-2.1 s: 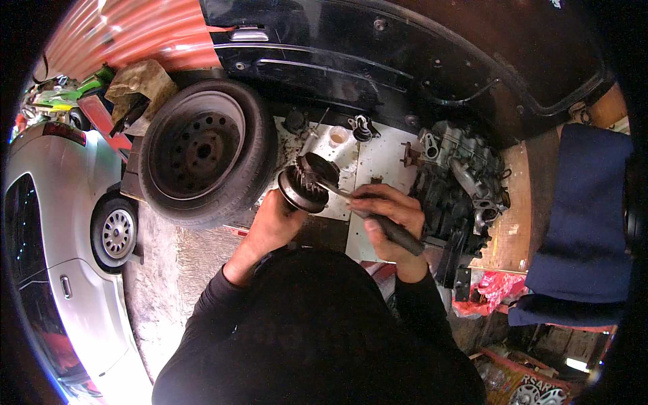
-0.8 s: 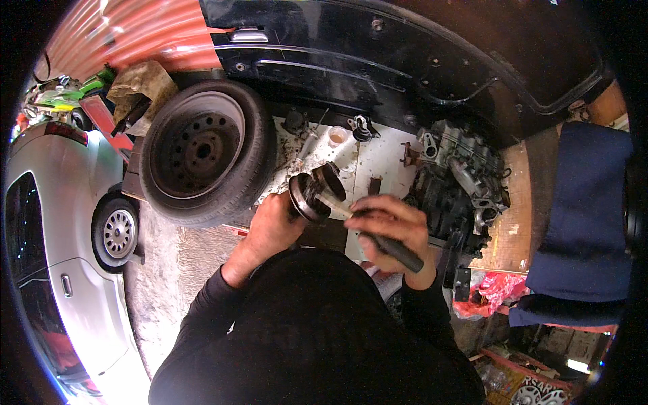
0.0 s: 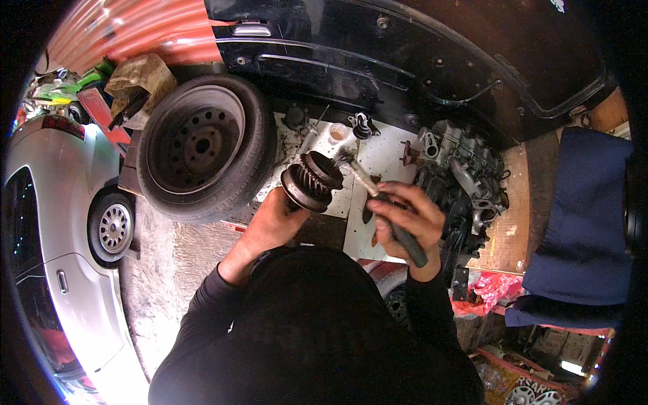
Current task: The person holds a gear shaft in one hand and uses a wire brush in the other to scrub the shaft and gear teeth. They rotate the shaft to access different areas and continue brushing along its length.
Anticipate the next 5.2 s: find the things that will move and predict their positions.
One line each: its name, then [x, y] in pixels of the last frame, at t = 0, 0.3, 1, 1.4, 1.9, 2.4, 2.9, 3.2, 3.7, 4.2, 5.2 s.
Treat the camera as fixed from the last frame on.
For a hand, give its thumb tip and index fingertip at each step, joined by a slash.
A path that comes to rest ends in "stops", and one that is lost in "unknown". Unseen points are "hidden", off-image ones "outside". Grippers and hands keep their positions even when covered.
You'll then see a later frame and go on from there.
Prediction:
metal gear shaft: [309, 185] [310, 189] [309, 188] [305, 179] [306, 179] [308, 182] [311, 184] [313, 182] [321, 169] [322, 172] [318, 180]
wire brush with dark handle: [385, 207] [375, 217] [384, 213] [371, 201] [375, 186] [380, 196] [373, 219] [362, 221] [378, 197] [391, 186] [397, 188]
left hand: [309, 208]/[309, 190] [308, 210]/[308, 190] [309, 212]/[312, 191] [312, 205]/[314, 188] [307, 203]/[304, 187] [308, 205]/[308, 189] [310, 207]/[310, 189] [303, 201]/[306, 185] [309, 191]/[304, 169] [303, 187]/[301, 169] [310, 201]/[302, 184]
right hand: [369, 229]/[363, 213] [369, 223]/[361, 210] [376, 220]/[369, 206] [366, 216]/[354, 205] [364, 206]/[353, 191] [363, 219]/[352, 206] [368, 223]/[357, 211] [360, 226]/[348, 217] [379, 209]/[369, 199] [379, 207]/[372, 195] [383, 206]/[380, 191]

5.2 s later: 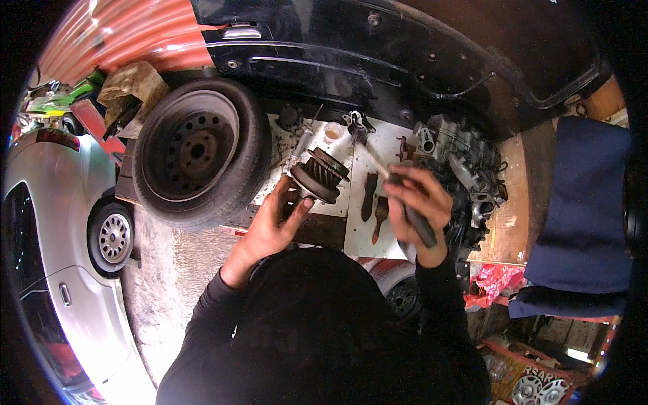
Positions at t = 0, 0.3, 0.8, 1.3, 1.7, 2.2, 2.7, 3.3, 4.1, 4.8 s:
wire brush with dark handle: [396, 185] [388, 205] [377, 206] [376, 203] [368, 210] [370, 209] [381, 199] [370, 213] [382, 190] [379, 185]
left hand: [308, 201]/[300, 185] [309, 200]/[300, 178] [311, 210]/[313, 205] [311, 206]/[312, 200] [312, 207]/[312, 199] [314, 207]/[312, 200] [315, 209]/[314, 201] [316, 215]/[315, 203] [314, 211]/[312, 202] [312, 204]/[309, 193]
right hand: [383, 204]/[379, 189] [388, 219]/[384, 199] [374, 220]/[375, 199] [367, 218]/[364, 201] [366, 216]/[361, 198] [362, 222]/[352, 208] [369, 216]/[363, 202] [374, 218]/[365, 206] [373, 209]/[364, 196] [369, 203]/[361, 192]

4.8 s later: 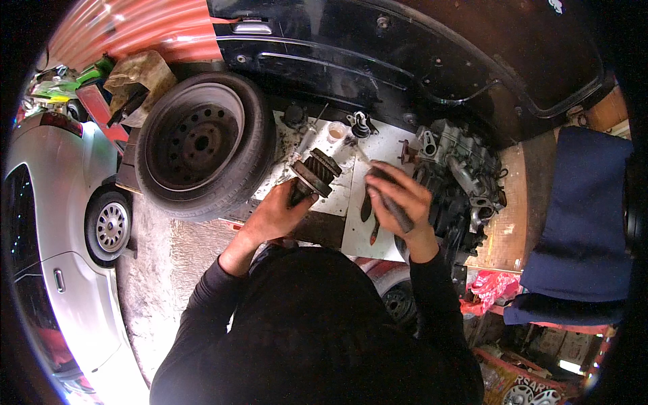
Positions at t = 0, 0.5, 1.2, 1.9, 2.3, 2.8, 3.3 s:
metal gear shaft: [312, 177] [312, 179] [311, 179] [310, 177] [311, 183] [310, 180] [299, 174]
wire brush with dark handle: [380, 183] [379, 182] [374, 179] [369, 184] [399, 185] [376, 219] [376, 209]
left hand: [313, 200]/[310, 189] [312, 199]/[304, 185] [310, 201]/[297, 187] [303, 198]/[293, 180] [316, 207]/[313, 194] [319, 203]/[317, 193] [312, 204]/[306, 197]
right hand: [370, 201]/[363, 189] [369, 201]/[361, 185] [364, 200]/[354, 185] [368, 188]/[359, 173] [390, 193]/[390, 178] [368, 225]/[368, 207] [379, 216]/[381, 197]

